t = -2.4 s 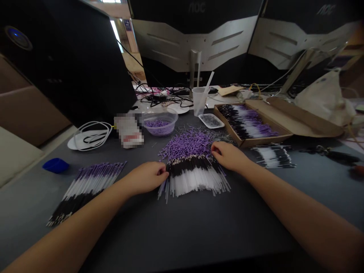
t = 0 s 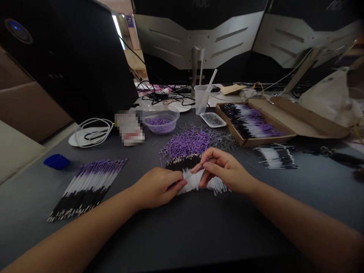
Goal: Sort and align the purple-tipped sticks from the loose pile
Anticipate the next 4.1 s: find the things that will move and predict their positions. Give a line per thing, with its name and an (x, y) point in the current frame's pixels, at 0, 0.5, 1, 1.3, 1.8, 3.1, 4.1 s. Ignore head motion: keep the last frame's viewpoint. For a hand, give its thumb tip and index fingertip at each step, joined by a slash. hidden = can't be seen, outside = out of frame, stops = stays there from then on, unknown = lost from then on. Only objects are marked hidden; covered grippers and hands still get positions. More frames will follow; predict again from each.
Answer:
white and black pen refill stick: (184, 179) (184, 181) (185, 179) (185, 179) (185, 181) (179, 167) (183, 167)
small purple plastic tip: (206, 162) (203, 167) (193, 175) (194, 177) (192, 180) (192, 166) (194, 161)
left hand: (184, 183)/(176, 190) (185, 185)/(177, 191) (185, 182)/(184, 182) (184, 183)/(184, 183) (184, 183)/(184, 184) (176, 167)/(179, 165) (178, 173)/(187, 164)
right hand: (202, 164)/(205, 164) (200, 168)/(201, 169) (199, 176)/(193, 175) (199, 178)/(196, 181) (197, 183)/(198, 186) (244, 159)/(242, 159) (206, 156)/(207, 153)

